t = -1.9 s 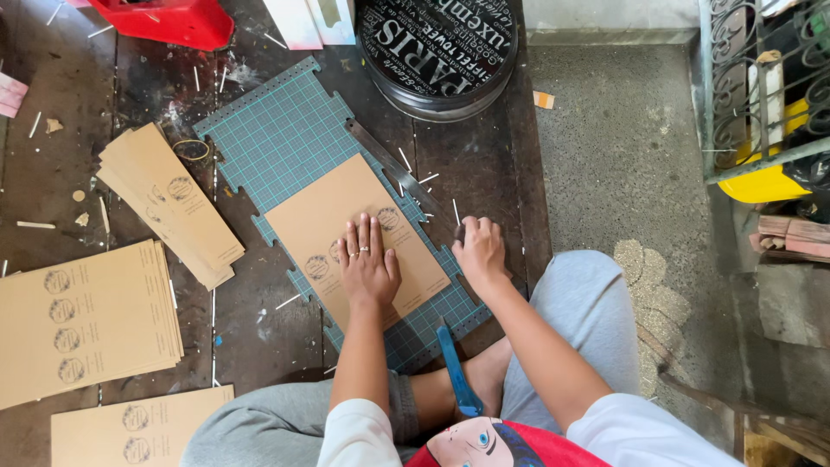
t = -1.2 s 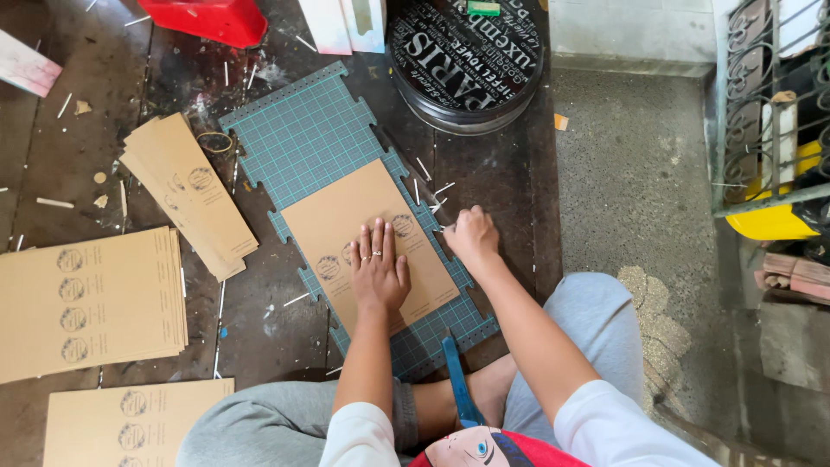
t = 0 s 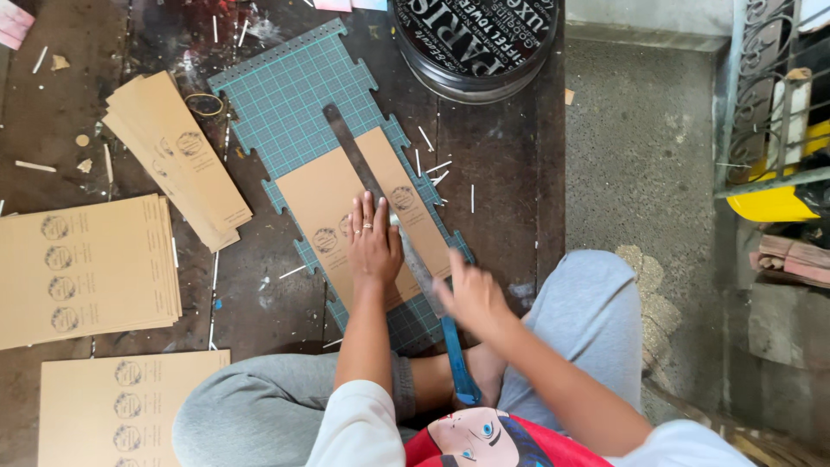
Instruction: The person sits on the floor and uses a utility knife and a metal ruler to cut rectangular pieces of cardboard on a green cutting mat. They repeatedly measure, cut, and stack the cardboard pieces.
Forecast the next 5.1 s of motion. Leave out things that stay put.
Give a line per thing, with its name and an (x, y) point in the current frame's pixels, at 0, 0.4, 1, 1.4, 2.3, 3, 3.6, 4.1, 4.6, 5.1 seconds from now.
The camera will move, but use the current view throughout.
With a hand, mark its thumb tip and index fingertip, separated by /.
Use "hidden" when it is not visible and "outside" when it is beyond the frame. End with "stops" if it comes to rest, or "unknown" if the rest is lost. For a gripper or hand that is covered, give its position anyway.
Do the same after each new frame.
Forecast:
blue utility knife: (459, 361) (491, 358) (443, 244) (442, 243) (440, 236) stops
right hand: (434, 284)/(449, 255) (488, 352)/(489, 308) (424, 265)/(439, 230) (424, 270)/(438, 231) stops

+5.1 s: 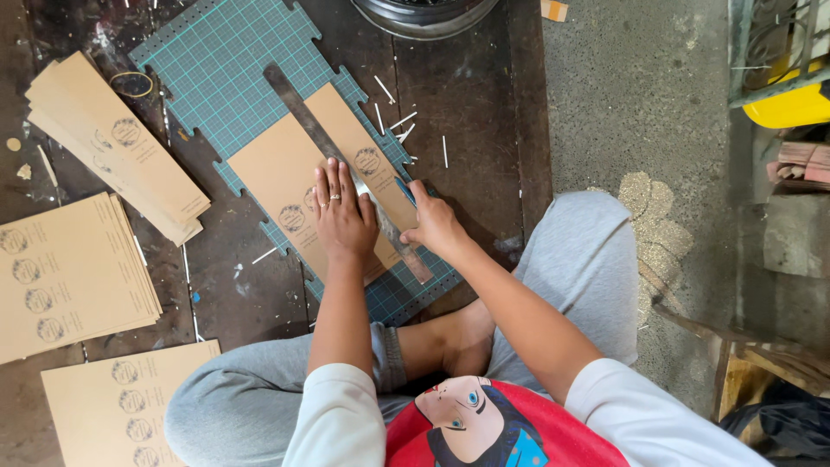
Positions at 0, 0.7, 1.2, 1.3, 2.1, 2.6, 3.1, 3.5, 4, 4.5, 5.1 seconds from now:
blue utility knife: (410, 196) (408, 196) (409, 197) (409, 198) (411, 198) (350, 125) (322, 117) (319, 115) (316, 113) (321, 116) (327, 118)
left hand: (366, 198)/(342, 164) (373, 226)/(330, 155) (371, 220)/(326, 146) (373, 220)/(324, 145) (380, 220)/(321, 135) (373, 221)/(323, 138) (376, 218)/(321, 137) (373, 218)/(319, 138) (371, 219)/(317, 139) (370, 216)/(318, 139) (364, 215)/(318, 133)
right hand: (401, 241)/(408, 191) (403, 243)/(411, 193) (404, 245)/(411, 194) (403, 244)/(410, 195) (407, 243)/(413, 194) (352, 136)/(363, 133) (325, 129)/(338, 130) (316, 130)/(334, 123) (317, 133)/(332, 131) (320, 139)/(338, 131) (330, 133)/(348, 126)

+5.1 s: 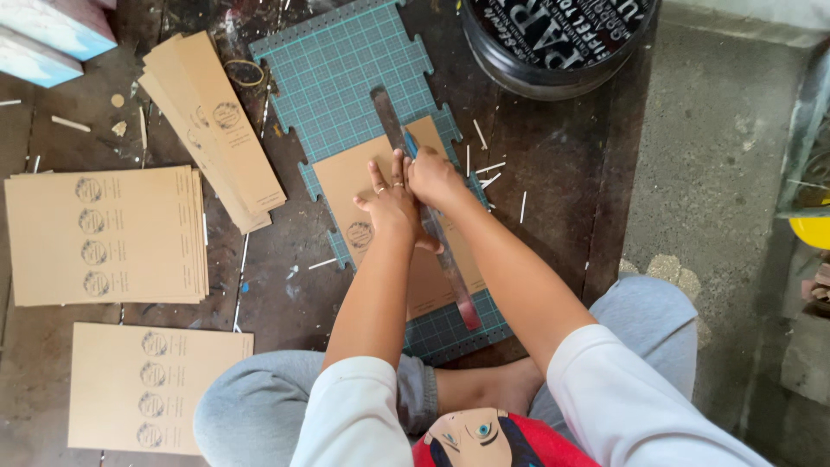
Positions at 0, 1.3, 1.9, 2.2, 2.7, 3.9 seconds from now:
blue utility knife: (411, 147) (411, 153) (417, 168) (422, 178) (432, 199) (472, 283)
left hand: (432, 252)/(406, 163) (414, 230)/(410, 160) (412, 211)/(409, 160) (426, 202)/(410, 160) (420, 227)/(411, 163) (442, 254)/(407, 161)
right hand: (411, 162)/(427, 158) (409, 162)/(428, 166) (425, 187)/(439, 180) (428, 193)/(440, 189) (438, 214)/(450, 210) (476, 297)/(484, 293)

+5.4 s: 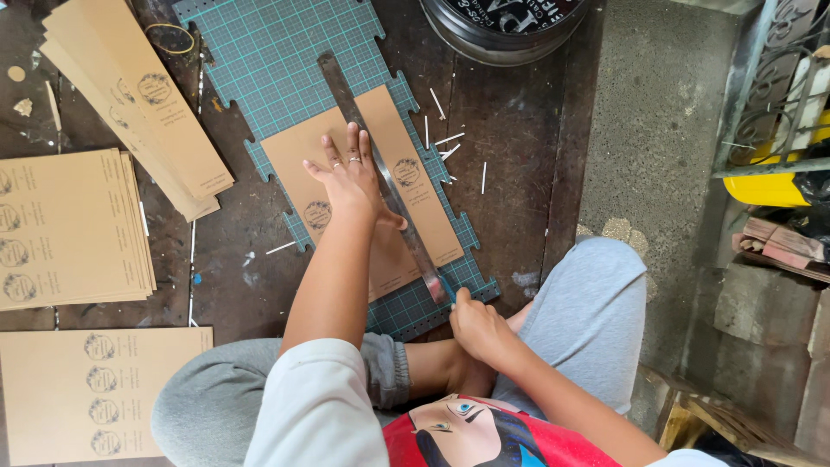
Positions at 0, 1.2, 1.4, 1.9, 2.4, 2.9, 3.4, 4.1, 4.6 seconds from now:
blue utility knife: (450, 294) (456, 224) (457, 213) (491, 197) (472, 142) (369, 120) (365, 117) (362, 124) (371, 140)
printed cardboard strip: (407, 176) (410, 180) (407, 178) (438, 167) (458, 130) (460, 139) stops
left hand: (406, 233)/(362, 136) (403, 234)/(360, 137) (403, 233)/(359, 138) (403, 232)/(360, 138) (404, 231)/(360, 137) (374, 196)/(366, 139) (376, 219)/(364, 142) (368, 210)/(365, 144) (383, 215)/(362, 141)
right hand: (453, 309)/(464, 300) (431, 253)/(451, 242) (430, 243)/(452, 232) (465, 221)/(481, 212) (462, 157)/(470, 159) (374, 135)/(383, 137) (366, 133)/(378, 134) (356, 147)/(378, 144) (375, 161)/(385, 163)

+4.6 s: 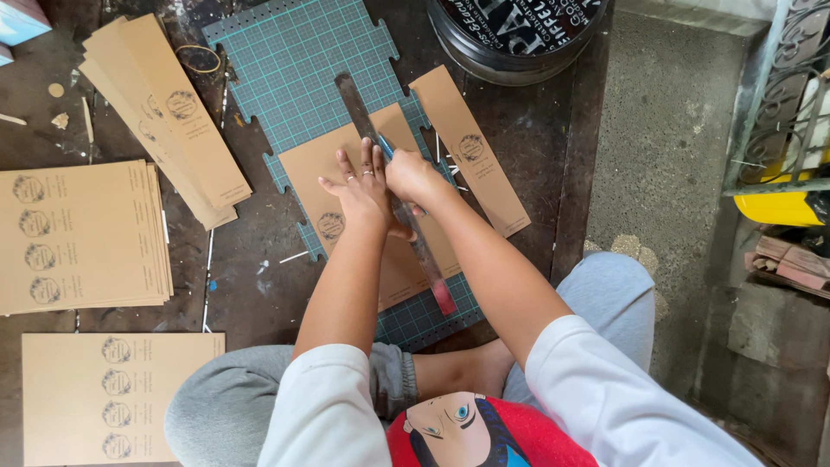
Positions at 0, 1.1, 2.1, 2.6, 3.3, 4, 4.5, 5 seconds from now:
blue utility knife: (386, 149) (422, 221) (458, 294) (461, 302) (460, 251) (513, 205) (436, 169) (385, 124)
printed cardboard strip: hidden hidden (420, 184) (420, 184) (420, 187) (464, 156) (466, 146) (466, 146)
left hand: (396, 221)/(377, 151) (402, 233)/(377, 148) (415, 240)/(378, 147) (417, 242)/(378, 147) (414, 241)/(377, 148) (416, 241)/(378, 148) (409, 238)/(378, 148) (390, 215)/(384, 147)
right hand: (390, 169)/(399, 171) (424, 236)/(434, 241) (462, 307)/(470, 305) (468, 316)/(475, 317) (447, 266)/(463, 241) (493, 219)/(499, 211) (436, 182)/(432, 166) (388, 140)/(397, 138)

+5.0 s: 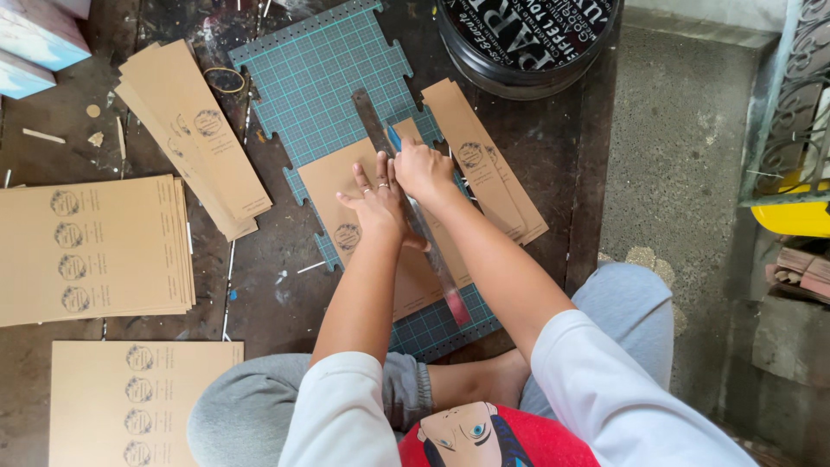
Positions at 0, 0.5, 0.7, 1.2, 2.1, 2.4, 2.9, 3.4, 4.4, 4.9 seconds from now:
blue utility knife: (396, 140) (394, 145) (394, 148) (402, 169) (430, 226) (446, 254) (468, 295) (476, 313) (494, 244) (481, 235)
left hand: (401, 227)/(395, 162) (392, 218)/(394, 163) (390, 217)/(394, 161) (389, 206)/(394, 162) (417, 247)/(391, 163) (415, 249)/(391, 162) (425, 251)/(391, 161) stops
right hand: (398, 155)/(407, 154) (405, 159)/(409, 156) (404, 160)/(407, 158) (413, 186)/(415, 180) (438, 245)/(446, 237) (455, 272)/(462, 263) (473, 313)/(483, 304) (486, 333)/(492, 316) (468, 267)/(484, 256) (462, 264)/(485, 240)

